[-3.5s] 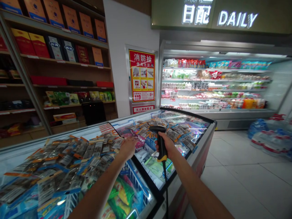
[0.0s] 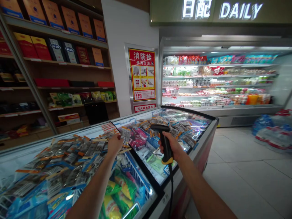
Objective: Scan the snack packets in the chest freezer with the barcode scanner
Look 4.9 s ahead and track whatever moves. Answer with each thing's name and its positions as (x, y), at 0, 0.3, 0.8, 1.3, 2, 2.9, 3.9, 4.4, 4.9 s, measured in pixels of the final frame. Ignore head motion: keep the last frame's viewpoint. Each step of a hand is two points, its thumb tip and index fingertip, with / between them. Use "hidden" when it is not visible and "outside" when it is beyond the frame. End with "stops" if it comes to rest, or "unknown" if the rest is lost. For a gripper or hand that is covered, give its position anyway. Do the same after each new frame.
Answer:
clear snack packet with white label: (125, 136) (120, 141) hidden hidden hidden hidden hidden hidden hidden
orange-edged snack packet: hidden hidden hidden hidden (132, 134) (144, 132) (143, 132) (144, 134) (142, 131)
left hand: (122, 139)/(122, 138) (118, 141)/(117, 134) (120, 142)/(121, 142) (139, 130)/(139, 127) (139, 135)/(135, 133) (143, 134)/(142, 132) (143, 136)/(141, 130) stops
right hand: (162, 132)/(160, 137) (163, 132)/(161, 138) (165, 132)/(162, 135) (164, 132)/(161, 136) (167, 130)/(163, 134) (163, 130)/(159, 135) (162, 128)/(158, 133) stops

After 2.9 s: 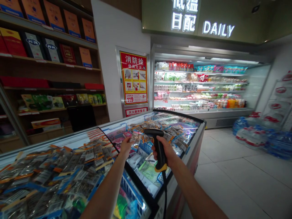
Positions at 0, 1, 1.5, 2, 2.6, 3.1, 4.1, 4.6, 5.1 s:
black and yellow barcode scanner: (158, 148) (157, 146) (156, 144) (158, 144) (160, 148) (165, 153) (166, 143) (164, 150) (160, 157)
orange-edged snack packet: (136, 139) (135, 138) (136, 140) (134, 137) (135, 143) (138, 145) hidden hidden hidden
blue-edged snack packet: hidden hidden hidden hidden hidden hidden (158, 144) (128, 132) (127, 133)
left hand: (135, 141)/(134, 138) (135, 142)/(133, 136) (134, 143)/(134, 137) (134, 143)/(132, 135) (134, 142)/(134, 138) (135, 143)/(134, 140) (156, 138)/(157, 139) (136, 132)/(134, 130) (130, 132)/(130, 131)
right hand: (156, 136)/(153, 142) (155, 134)/(151, 140) (155, 131)/(150, 138) (155, 133)/(151, 138) (155, 139)/(153, 144) (159, 143)/(158, 149) (162, 139)/(164, 137) (160, 139)/(158, 143) (156, 143)/(153, 150)

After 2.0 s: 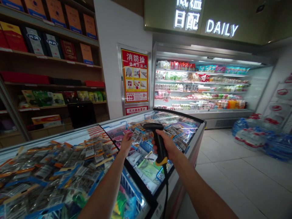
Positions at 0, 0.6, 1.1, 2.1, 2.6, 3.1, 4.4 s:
black and yellow barcode scanner: (159, 142) (161, 146) (165, 152) (167, 142) (164, 148) (160, 155) (156, 158)
orange-edged snack packet: (135, 135) (135, 141) (138, 143) hidden hidden hidden hidden
blue-edged snack packet: hidden hidden hidden (158, 143) (129, 130) (127, 131) (128, 133)
left hand: (134, 141)/(133, 133) (134, 140)/(134, 136) (135, 141)/(134, 138) (156, 136)/(158, 137) (136, 130)/(135, 129) (130, 130)/(131, 129) (127, 133)/(127, 130)
right hand: (156, 131)/(151, 136) (155, 137)/(154, 142) (160, 142)/(158, 147) (162, 137)/(165, 136) (161, 138)/(158, 142) (156, 141)/(153, 148) (157, 143)/(151, 149)

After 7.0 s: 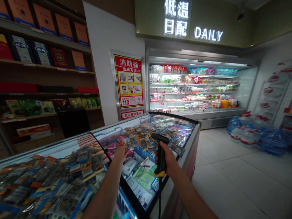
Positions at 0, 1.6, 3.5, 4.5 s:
black and yellow barcode scanner: (161, 153) (155, 156) (154, 162) (165, 159)
right hand: (160, 141)/(157, 146) (154, 143)/(151, 148) (153, 147)/(148, 154) (163, 146)/(160, 151)

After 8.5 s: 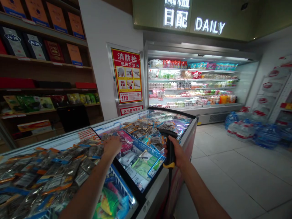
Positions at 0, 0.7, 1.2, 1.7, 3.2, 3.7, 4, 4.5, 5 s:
black and yellow barcode scanner: (170, 147) (174, 148) (158, 152) (159, 151) (164, 148) (165, 149) (165, 147) (166, 147) (162, 149)
orange-edged snack packet: hidden (154, 139) (137, 135) (132, 137) hidden hidden hidden hidden hidden
left hand: (120, 142)/(120, 140) (152, 142)/(151, 138) (137, 138)/(135, 135) (133, 137)/(131, 135) (123, 136)/(124, 134) unknown
right hand: (169, 136)/(166, 142) (173, 137)/(170, 141) (156, 139)/(153, 145) (157, 138)/(154, 144) (163, 138)/(161, 143) (164, 138)/(162, 143) (164, 137)/(161, 141) (165, 136)/(163, 141) (160, 137)/(159, 142)

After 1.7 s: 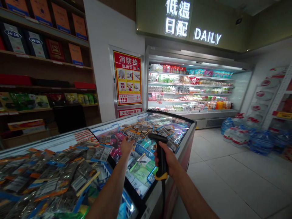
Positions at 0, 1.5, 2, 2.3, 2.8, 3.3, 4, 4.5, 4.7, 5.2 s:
black and yellow barcode scanner: (161, 155) (165, 153) (166, 153) (166, 152) (167, 151) (163, 153) (151, 148) (145, 151) (146, 151) (146, 147)
clear snack packet with white label: hidden hidden hidden hidden hidden hidden (132, 138) (129, 140) (129, 140) (120, 136)
left hand: (133, 140)/(130, 138) (123, 138)/(125, 136) unknown
right hand: (159, 141)/(155, 147) (164, 142)/(162, 146) (165, 142)/(163, 147) (164, 141)/(162, 145) (166, 140)/(164, 145) (161, 141)/(160, 146) (149, 137)/(147, 142) (142, 139)/(139, 145) (144, 137)/(140, 144) (144, 136)/(142, 141)

